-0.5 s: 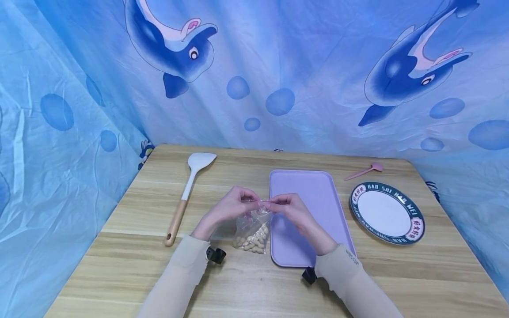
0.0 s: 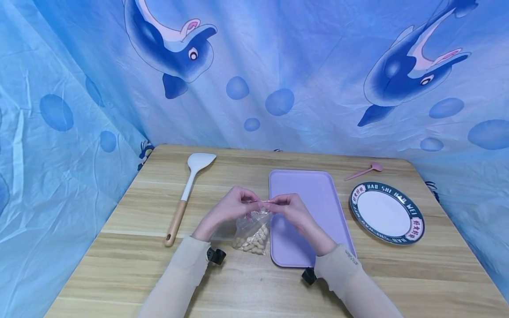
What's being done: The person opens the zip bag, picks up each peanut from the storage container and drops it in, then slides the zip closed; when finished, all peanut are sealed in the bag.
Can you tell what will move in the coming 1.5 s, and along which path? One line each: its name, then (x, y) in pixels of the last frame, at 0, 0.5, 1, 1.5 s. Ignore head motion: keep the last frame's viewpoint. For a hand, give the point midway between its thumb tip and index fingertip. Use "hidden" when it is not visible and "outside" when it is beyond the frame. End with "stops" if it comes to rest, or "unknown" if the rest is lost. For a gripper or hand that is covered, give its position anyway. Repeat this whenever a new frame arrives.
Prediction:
left hand: (258, 208) (258, 209) (248, 207) (238, 204)

